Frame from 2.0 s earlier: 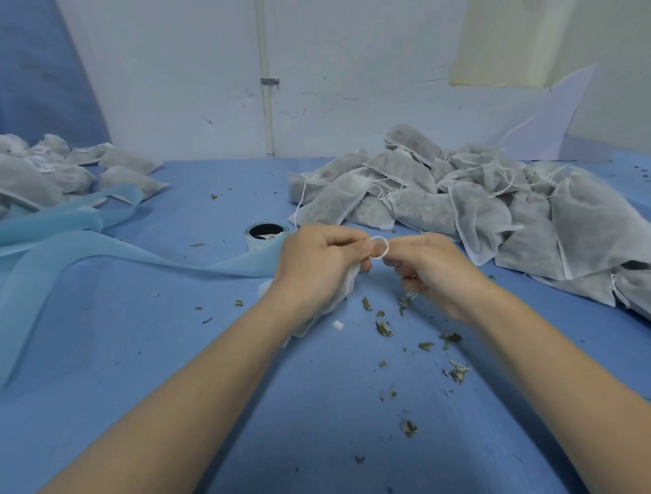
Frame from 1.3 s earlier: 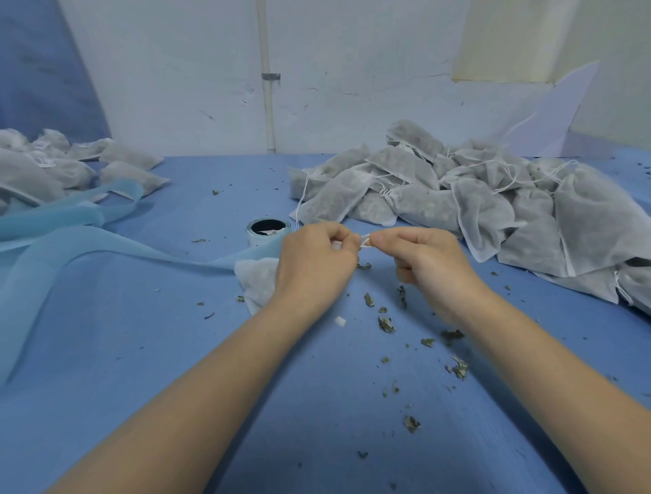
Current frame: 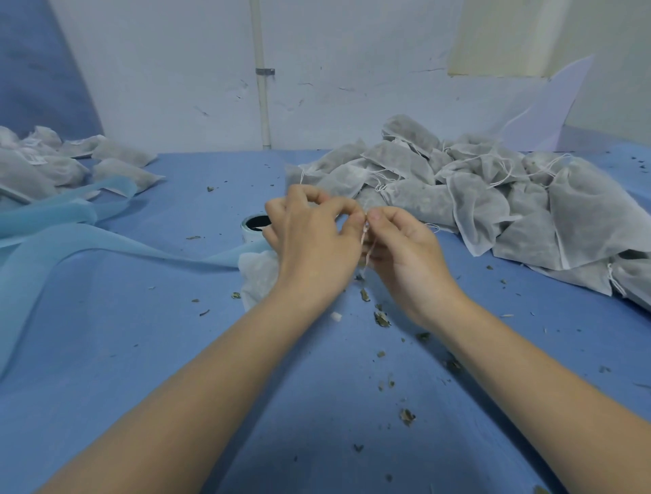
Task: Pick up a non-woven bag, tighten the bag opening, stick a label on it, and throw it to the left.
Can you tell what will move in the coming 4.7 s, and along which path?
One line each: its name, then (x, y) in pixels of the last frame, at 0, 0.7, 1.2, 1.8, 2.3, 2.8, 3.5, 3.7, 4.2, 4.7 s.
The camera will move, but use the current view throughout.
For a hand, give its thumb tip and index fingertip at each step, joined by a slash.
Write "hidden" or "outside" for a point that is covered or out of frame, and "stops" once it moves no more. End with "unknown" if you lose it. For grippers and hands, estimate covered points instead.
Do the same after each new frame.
white non-woven drawstring bag: (260, 277) (350, 307) (378, 258) (357, 246) (296, 189) (250, 188) (262, 199) stops
label roll with blue backing strip: (256, 230) (256, 230) (256, 230) (256, 230) (256, 230) (245, 233) (258, 243) (259, 244) (263, 247) (271, 240)
white barcode label: hidden hidden hidden hidden hidden hidden (278, 252) (277, 252) (280, 249) (268, 269)
left hand: (359, 204)/(362, 209) (319, 185)/(329, 189) (388, 246)/(373, 253) (365, 201)/(365, 222) (281, 176)/(267, 181) (233, 177)/(223, 183) (248, 184)/(230, 195) (247, 183)/(226, 195) (247, 183)/(223, 196) (247, 180)/(227, 191)
right hand: (364, 212)/(358, 221) (348, 207)/(348, 207) (415, 208)/(417, 218) (370, 233)/(372, 230) (330, 223)/(326, 209) (255, 249)/(262, 208) (274, 258)/(278, 230) (274, 253)/(280, 232) (276, 249)/(291, 249) (252, 286)/(269, 271)

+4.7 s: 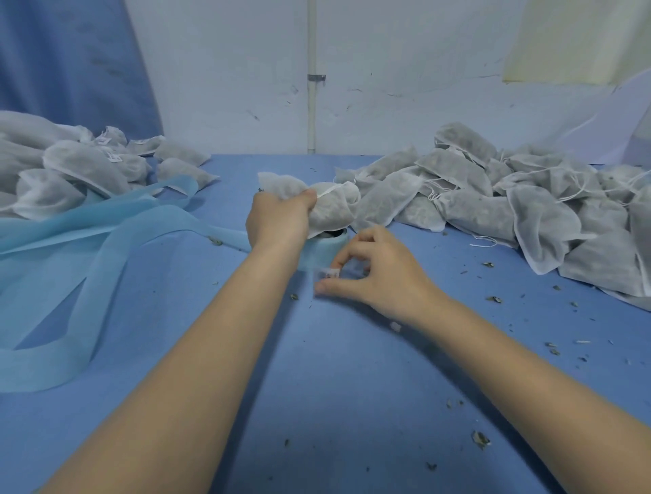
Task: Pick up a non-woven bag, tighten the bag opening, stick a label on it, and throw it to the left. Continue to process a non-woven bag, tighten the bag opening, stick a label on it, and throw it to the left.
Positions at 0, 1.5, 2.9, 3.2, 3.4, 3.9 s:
white non-woven drawstring bag: (321, 205) (369, 198) hidden hidden hidden hidden
white non-woven drawstring bag: (387, 200) (387, 200) (387, 200) (387, 200) (382, 194) (399, 192)
white barcode label: (328, 273) (385, 211) hidden hidden hidden hidden
left hand: (309, 184)/(288, 194) (391, 226)/(380, 200) unknown
right hand: (312, 289)/(329, 275) (381, 186)/(383, 184) (401, 192)/(395, 181) (493, 218)/(492, 200) (499, 221)/(496, 203) (482, 225)/(476, 210)

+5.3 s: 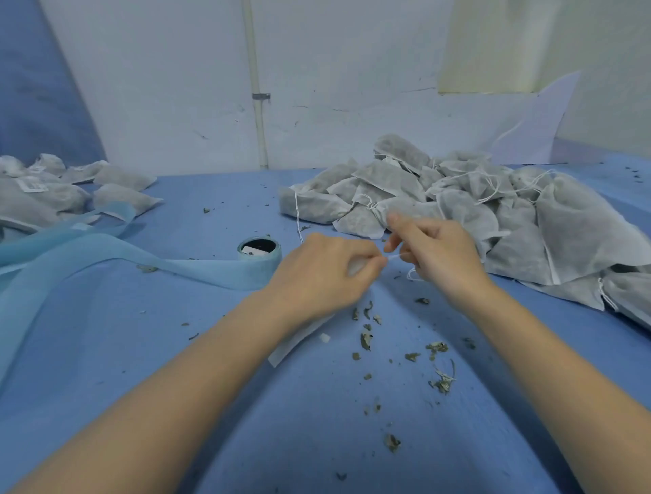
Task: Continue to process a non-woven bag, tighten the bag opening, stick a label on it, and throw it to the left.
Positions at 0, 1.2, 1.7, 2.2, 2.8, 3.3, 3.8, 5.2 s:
white non-woven drawstring bag: (303, 331) (269, 315) (307, 321) (260, 305) (257, 307) (254, 308) (259, 308) (366, 269)
left hand: (387, 253)/(388, 264) (337, 237)/(337, 245) (335, 233)/(344, 248) (344, 242)/(348, 256) (330, 235)/(338, 247) (344, 239)/(345, 232) (347, 230)/(353, 235) (358, 261)/(362, 267)
right hand: (388, 208)/(384, 249) (351, 264)/(323, 236) (345, 250)/(355, 246) (349, 248)/(349, 259) (345, 251)/(337, 254) (351, 240)/(351, 244) (350, 235)/(341, 241) (387, 220)/(390, 222)

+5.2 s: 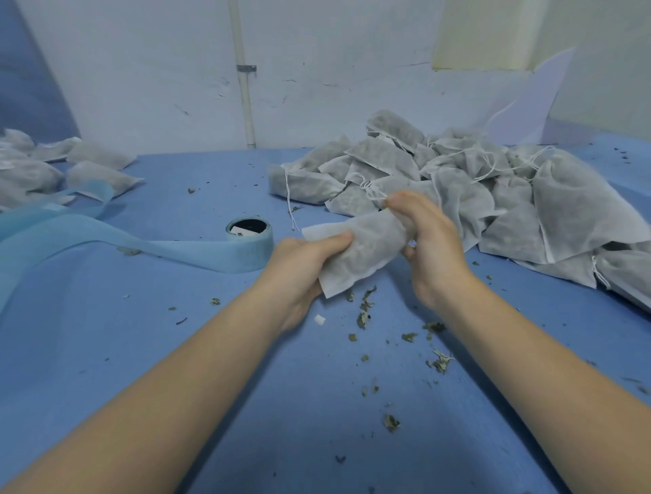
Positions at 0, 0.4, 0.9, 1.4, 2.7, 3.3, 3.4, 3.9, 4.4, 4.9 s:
white non-woven drawstring bag: (361, 250) (346, 247) (321, 245) (328, 238) (243, 189) (248, 197) (248, 197) (256, 198) (257, 200) (266, 179)
label roll with blue backing strip: (248, 239) (248, 239) (248, 239) (248, 239) (256, 238) (257, 244) (257, 244) (256, 248) (262, 246) (262, 246)
white barcode label: hidden hidden hidden hidden hidden (261, 255) (269, 252) (262, 256) (235, 284) (277, 215)
left hand: (353, 240)/(358, 247) (342, 233)/(347, 239) (357, 243)/(326, 237) (342, 219)/(343, 228) (217, 167)/(213, 176) (219, 176)/(210, 183) (219, 176)/(211, 185) (228, 174)/(216, 184) (231, 176)/(210, 182) (275, 189)/(267, 182)
right hand: (384, 198)/(387, 199) (379, 207)/(377, 209) (338, 229)/(337, 231) (341, 228)/(337, 225) (235, 255)/(253, 222) (262, 252)/(269, 235) (267, 248)/(273, 235) (260, 251)/(273, 257) (226, 291)/(245, 287) (274, 214)/(284, 209)

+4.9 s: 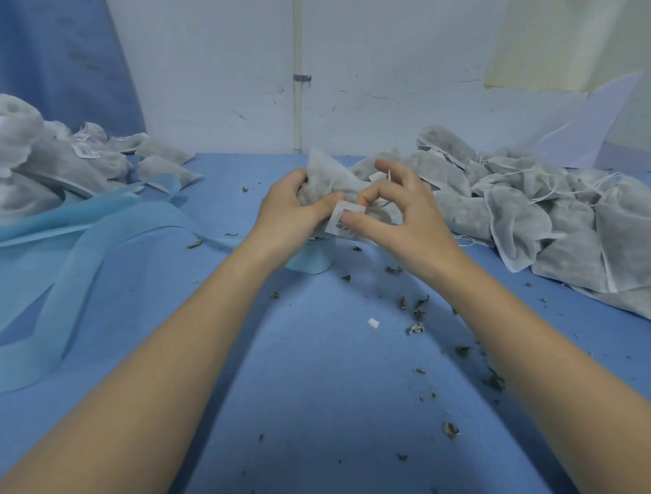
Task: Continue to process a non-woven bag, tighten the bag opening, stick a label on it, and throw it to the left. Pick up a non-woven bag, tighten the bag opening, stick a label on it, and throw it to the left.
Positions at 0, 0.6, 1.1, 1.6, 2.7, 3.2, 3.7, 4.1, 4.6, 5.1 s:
white non-woven drawstring bag: (336, 185) (348, 193) (350, 194) (337, 191) hidden hidden hidden hidden hidden hidden
white non-woven drawstring bag: (518, 225) (518, 225) (518, 225) (518, 225) (518, 225) (507, 210) (495, 195) (426, 246) (405, 276) (427, 262)
white barcode label: (345, 219) (361, 208) (372, 209) (341, 181) hidden hidden hidden hidden hidden hidden
left hand: (341, 195)/(332, 188) (355, 207)/(358, 196) (383, 221)/(367, 196) (327, 165)/(326, 183) (456, 222)/(483, 233) unknown
right hand: (341, 218)/(353, 214) (357, 203)/(376, 172) (369, 182)/(372, 178) (346, 188)/(384, 191) (467, 201)/(467, 186) (524, 205)/(521, 189) (502, 213)/(487, 198) (472, 214)/(457, 196) (436, 233)/(441, 250) (469, 207)/(455, 227)

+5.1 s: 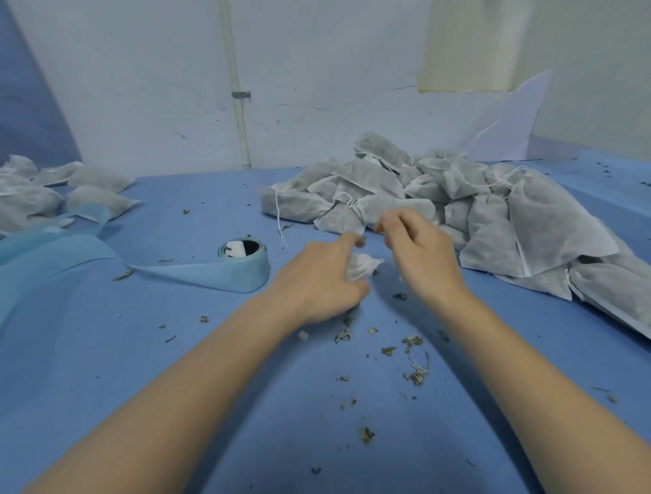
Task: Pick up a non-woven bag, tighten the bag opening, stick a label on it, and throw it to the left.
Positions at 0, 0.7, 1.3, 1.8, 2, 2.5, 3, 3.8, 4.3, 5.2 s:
white non-woven drawstring bag: (360, 267) (257, 293) (253, 307) (249, 310) (249, 310) (303, 298) (239, 306) (246, 310) (245, 313) (337, 323)
left hand: (367, 275)/(369, 234) (341, 240)/(351, 251) (326, 240)/(326, 252) (319, 239)/(323, 250) (324, 242)/(332, 255) (317, 240)/(326, 246) (337, 249)/(339, 255) (328, 240)/(336, 247) (335, 237)/(333, 234) (332, 213)/(339, 223)
right hand: (385, 212)/(376, 232) (364, 233)/(377, 262) (338, 259)/(313, 222) (334, 265)/(316, 242) (321, 260)/(336, 244) (329, 254)/(321, 259) (342, 238)/(343, 259) (339, 248)/(338, 252) (345, 244)/(346, 247) (342, 222)/(346, 236)

